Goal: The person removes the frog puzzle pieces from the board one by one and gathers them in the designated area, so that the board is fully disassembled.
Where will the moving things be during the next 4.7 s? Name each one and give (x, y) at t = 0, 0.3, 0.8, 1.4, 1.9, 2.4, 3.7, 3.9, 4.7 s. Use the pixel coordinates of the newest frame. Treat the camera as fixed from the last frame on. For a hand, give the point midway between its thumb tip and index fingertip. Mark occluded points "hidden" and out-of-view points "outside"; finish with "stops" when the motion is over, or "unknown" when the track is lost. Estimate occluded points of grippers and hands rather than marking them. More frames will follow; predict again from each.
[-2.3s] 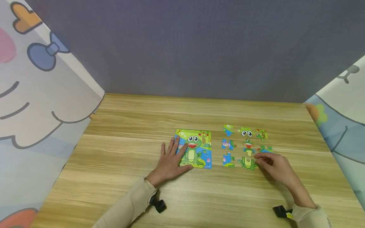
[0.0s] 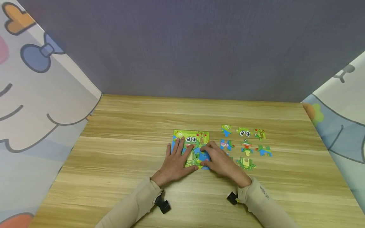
blue and green corner puzzle piece with pink lotus: (202, 161) (203, 161) (202, 160) (202, 158) (220, 155) (232, 155) (260, 160) (262, 163) hidden
right hand: (200, 159) (200, 159) (203, 158) (207, 153) (223, 149) (238, 150) (268, 156) (269, 159) unknown

